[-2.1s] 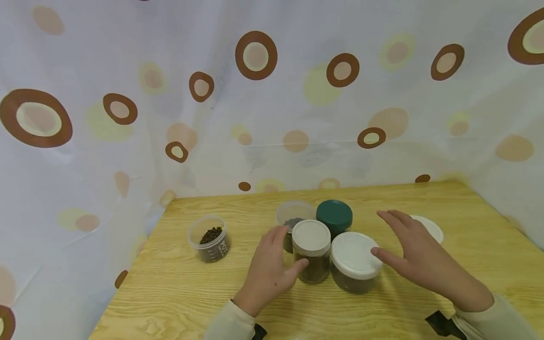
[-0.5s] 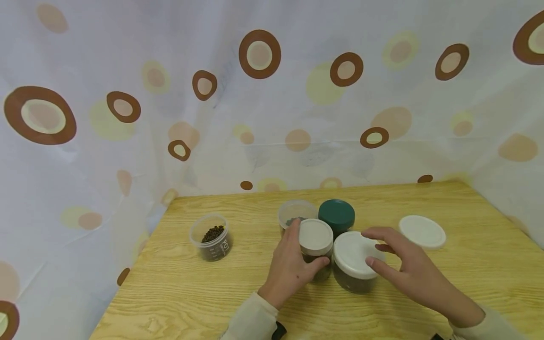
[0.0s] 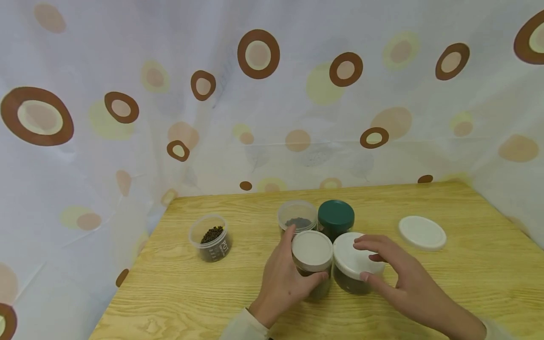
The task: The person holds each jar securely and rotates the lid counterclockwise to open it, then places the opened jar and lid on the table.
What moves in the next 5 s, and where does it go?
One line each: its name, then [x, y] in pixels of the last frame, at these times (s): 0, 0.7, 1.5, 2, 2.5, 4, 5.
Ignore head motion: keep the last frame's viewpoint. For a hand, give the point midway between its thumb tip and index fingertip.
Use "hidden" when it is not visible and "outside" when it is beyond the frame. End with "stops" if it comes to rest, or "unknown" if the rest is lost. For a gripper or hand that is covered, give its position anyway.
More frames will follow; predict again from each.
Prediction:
clear glass jar of dark beans: [314, 279] [318, 298] [319, 289] [319, 275] [315, 272] [305, 266] [303, 271]
off-white screw lid: [312, 250] [324, 269] [331, 267] [335, 250] [332, 249] [327, 252] [323, 259]
left hand: [316, 242] [325, 259] [329, 259] [334, 257] [332, 257] [321, 257] [319, 259]
right hand: [359, 257] [345, 267] [328, 265] [333, 247] [331, 244] [322, 244] [318, 251]

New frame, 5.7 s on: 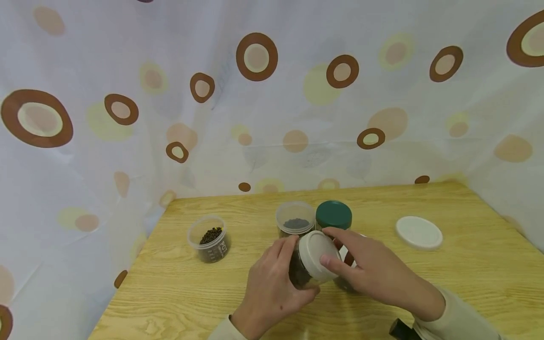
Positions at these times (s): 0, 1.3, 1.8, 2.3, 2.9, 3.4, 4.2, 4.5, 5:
right hand: [324, 240] [320, 249] [324, 240] [319, 249] [319, 249] [321, 240] [321, 252] stops

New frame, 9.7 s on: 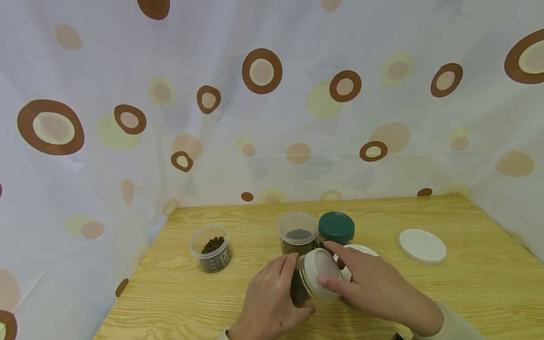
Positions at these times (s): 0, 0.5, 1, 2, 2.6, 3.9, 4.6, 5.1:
clear glass jar of dark beans: [299, 284] [298, 288] [298, 287] [278, 278] [247, 274] [203, 277] stops
off-white screw lid: [322, 273] [321, 278] [322, 278] [336, 264] [350, 266] [353, 262] [382, 251] [429, 257]
left hand: [311, 276] [310, 278] [311, 279] [285, 270] [257, 265] [206, 265] [203, 260] [212, 259]
right hand: [324, 256] [320, 269] [322, 271] [335, 257] [348, 257] [351, 254] [379, 243] [424, 248]

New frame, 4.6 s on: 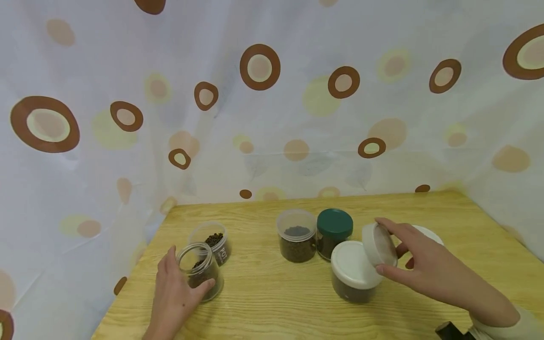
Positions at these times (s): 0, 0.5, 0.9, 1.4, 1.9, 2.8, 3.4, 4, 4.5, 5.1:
off-white screw lid: [380, 247] [425, 253] [435, 266] [435, 273] stops
left hand: [202, 257] [211, 257] [220, 259] [217, 258] [214, 257] [294, 254] [354, 264] [362, 273] [363, 270] [360, 266]
right hand: [377, 240] [421, 245] [433, 258] [433, 270] unknown

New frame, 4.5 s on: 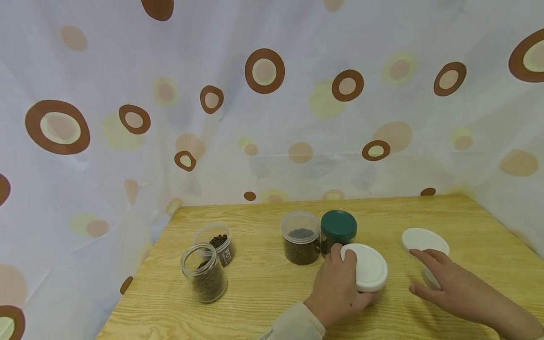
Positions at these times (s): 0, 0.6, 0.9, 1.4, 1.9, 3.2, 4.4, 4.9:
wide plastic jar with dark contents: [365, 295] [363, 297] [343, 283] [318, 273] [304, 274] [308, 282] [305, 275] [304, 273]
wide white ribbed lid: [363, 266] [364, 268] [345, 254] [315, 243] [311, 250] [324, 267] stops
left hand: [368, 272] [365, 268] [347, 253] [318, 241] [313, 245] [328, 260] [323, 263] [322, 263]
right hand: [409, 264] [405, 263] [403, 264] [398, 263] [387, 254] [322, 256] stops

